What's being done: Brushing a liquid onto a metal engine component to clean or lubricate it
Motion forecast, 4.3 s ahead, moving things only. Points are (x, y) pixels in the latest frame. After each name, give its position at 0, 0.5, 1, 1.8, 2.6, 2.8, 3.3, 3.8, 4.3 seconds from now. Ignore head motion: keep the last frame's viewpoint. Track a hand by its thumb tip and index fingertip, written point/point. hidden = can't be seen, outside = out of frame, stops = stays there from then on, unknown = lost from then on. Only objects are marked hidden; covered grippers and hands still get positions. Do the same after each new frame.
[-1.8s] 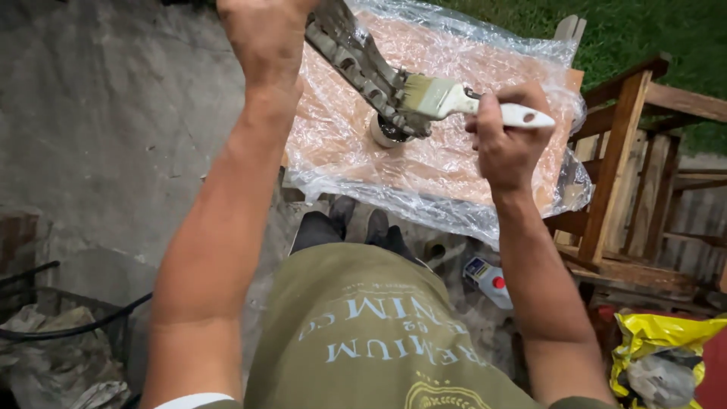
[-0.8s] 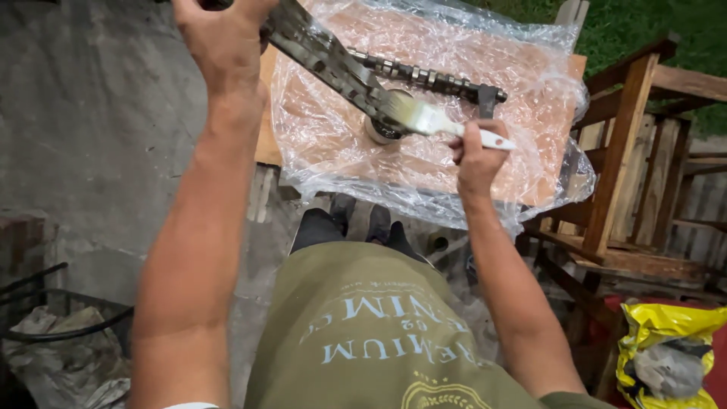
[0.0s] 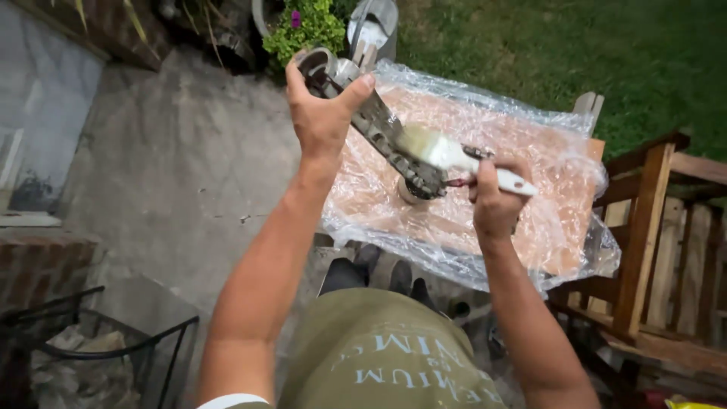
white-handled paintbrush: (459, 159) (464, 164) (457, 155) (455, 153) (470, 147) (463, 172) (461, 196) (466, 181) (474, 179)
left hand: (369, 80)/(311, 57) (362, 75)/(313, 57) (326, 69)/(312, 56) (334, 66)/(324, 47) (356, 72)/(331, 51) (353, 75)/(324, 51) (354, 76)/(332, 56) (356, 74)/(326, 49) (351, 74)/(325, 51)
right hand: (486, 162)/(490, 169) (491, 163)/(493, 169) (486, 159)/(490, 164) (483, 154)/(484, 160) (501, 158)/(503, 162) (489, 174)/(491, 180) (464, 219)/(463, 221) (478, 205)/(484, 207) (494, 188)/(497, 192)

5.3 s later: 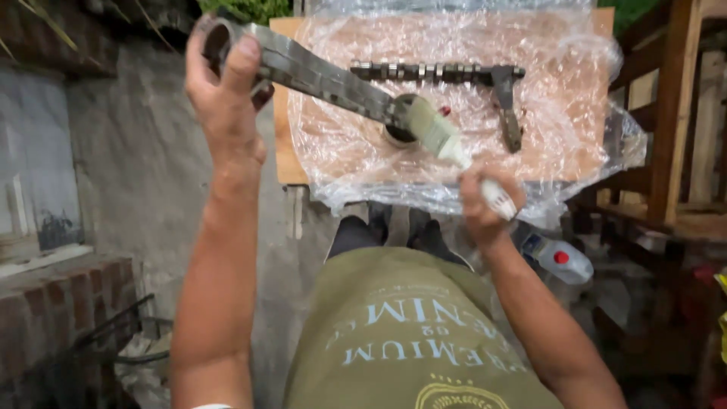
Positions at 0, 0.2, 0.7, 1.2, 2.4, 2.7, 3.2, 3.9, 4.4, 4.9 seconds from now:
gray metal camshaft carrier: (312, 77) (305, 71) (301, 75) (301, 70) (347, 68) (367, 69) (310, 58) (279, 100) (297, 104) (312, 109)
white-handled paintbrush: (454, 150) (441, 135) (461, 132) (441, 130) (471, 136) (479, 137) (489, 133) (421, 109) (469, 116) (438, 111)
left hand: (249, 40)/(215, 15) (234, 45)/(206, 22) (224, 50)/(201, 27) (224, 42)/(200, 23) (316, 44)/(284, 32) (356, 31)/(317, 32) outside (134, 71)/(145, 108) (173, 68)/(182, 109) (217, 84)/(217, 106)
right hand: (471, 168)/(468, 170) (468, 150)/(473, 150) (480, 144)/(484, 146) (469, 139)/(473, 140) (496, 143)/(499, 145) (497, 141)/(498, 145) (513, 141)/(518, 142) (413, 110)/(414, 112) (485, 117)/(484, 114) (458, 113)/(460, 110)

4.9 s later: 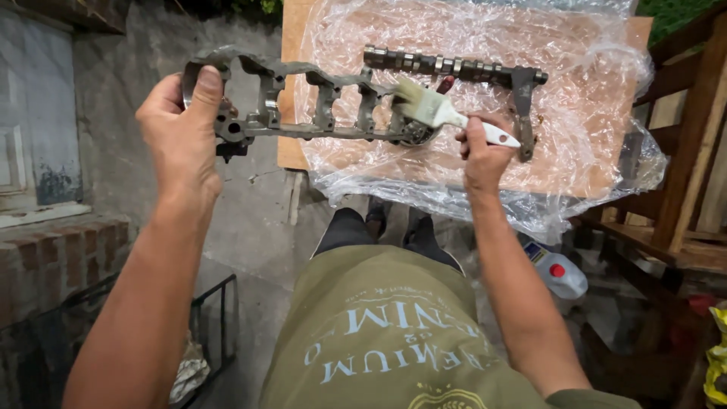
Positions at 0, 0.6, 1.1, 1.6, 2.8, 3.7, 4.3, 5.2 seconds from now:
gray metal camshaft carrier: (316, 102) (320, 106) (321, 105) (327, 107) (331, 115) (350, 111) (383, 114) (376, 130)
white-handled paintbrush: (450, 115) (465, 122) (477, 124) (469, 136) (460, 137) (481, 137) (471, 139) (491, 137)
left hand: (215, 66)/(215, 89) (219, 80)/(215, 95) (242, 110)/(222, 86) (246, 121)/(221, 88) (280, 126)/(254, 84) (326, 98)/(300, 63) (369, 105)/(340, 69) (342, 167)/(325, 108)
right hand: (471, 119)/(473, 116) (486, 125)/(485, 124) (496, 134)/(496, 131) (490, 140)/(488, 140) (469, 136)/(466, 137) (498, 142)/(496, 138) (488, 144)/(486, 140) (500, 152)/(499, 144)

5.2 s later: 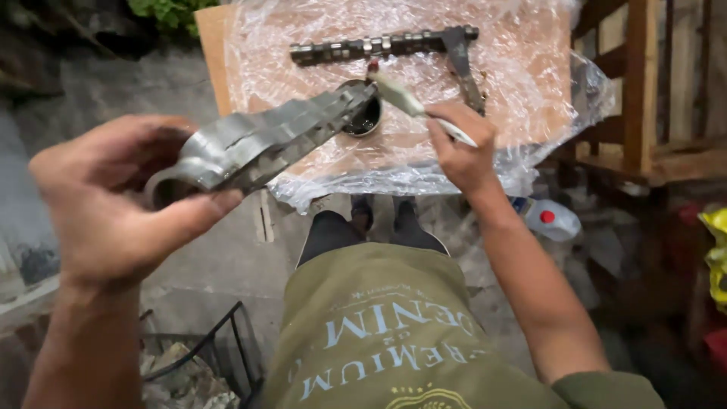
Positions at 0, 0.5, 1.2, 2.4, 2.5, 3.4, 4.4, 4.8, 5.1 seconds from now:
gray metal camshaft carrier: (267, 139) (284, 137) (271, 116) (274, 114) (272, 113) (248, 108) (253, 102) (241, 97) (279, 98)
white-handled paintbrush: (417, 108) (417, 99) (442, 91) (417, 104) (429, 99) (401, 113) (366, 130) (428, 121) (429, 153)
left hand: (240, 186)/(203, 131) (272, 207)/(234, 121) (274, 149)/(246, 98) (280, 136)/(243, 123) (270, 132)/(245, 113) outside/(200, 46) (265, 1)/(248, 9) outside outside
right hand: (429, 120)/(427, 113) (423, 108)/(422, 93) (466, 89)/(461, 84) (441, 109)/(438, 99) (458, 104)/(455, 97) (443, 151)/(447, 137) (385, 155)/(376, 136) (484, 149)/(476, 137) (470, 195)/(475, 184)

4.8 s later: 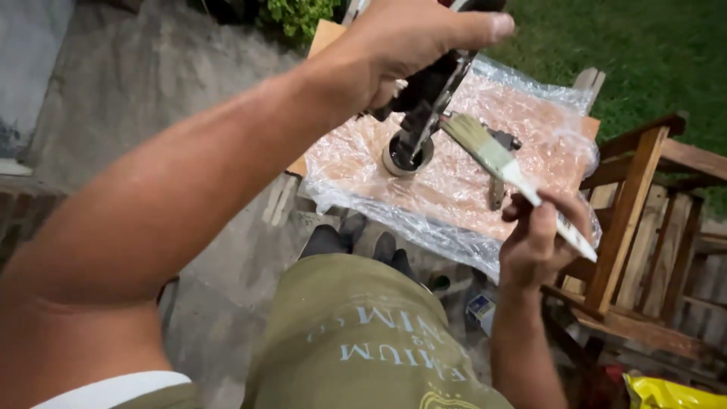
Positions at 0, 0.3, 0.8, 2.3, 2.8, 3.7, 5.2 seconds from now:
gray metal camshaft carrier: (437, 85) (460, 98) (452, 83) (440, 106) (449, 79) (422, 90) (338, 67)
white-handled paintbrush: (511, 173) (502, 195) (497, 177) (596, 132) (511, 161) (496, 172) (433, 149)
left hand: (512, 34)/(489, 25) (506, 5)/(451, 1) outside outside outside outside outside/(225, 4)
right hand: (545, 208)/(542, 198) (519, 238)/(525, 232) (511, 211)/(516, 204) (635, 175)/(631, 159) (540, 182)/(533, 177) (516, 193)/(511, 187) (440, 152)/(439, 149)

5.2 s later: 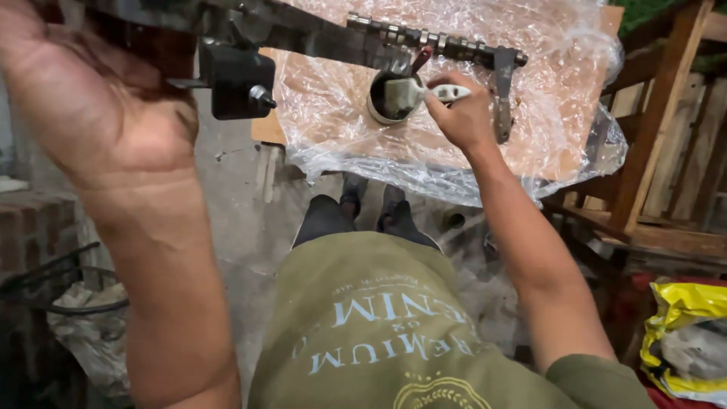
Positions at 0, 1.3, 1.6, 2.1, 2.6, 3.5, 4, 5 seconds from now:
gray metal camshaft carrier: (261, 28) (253, 70) (259, 67) (268, 65) (272, 66) (272, 66) (271, 69) (275, 61)
white-handled paintbrush: (420, 93) (464, 96) (465, 98) (467, 103) (463, 95) (449, 100) (459, 100) (448, 101)
left hand: outside (101, 43)/(148, 36) (108, 36)/(151, 30) (114, 36)/(159, 28) (118, 41)/(158, 34) (126, 42)/(174, 32) (128, 46)/(178, 38) (126, 36)/(184, 35)
right hand: (429, 96)/(428, 91) (490, 106)/(494, 99) (488, 108)/(494, 102) (487, 108)/(491, 104) (486, 100)/(490, 95) (473, 103)/(478, 97) (482, 102)/(484, 97) (473, 107)/(477, 102)

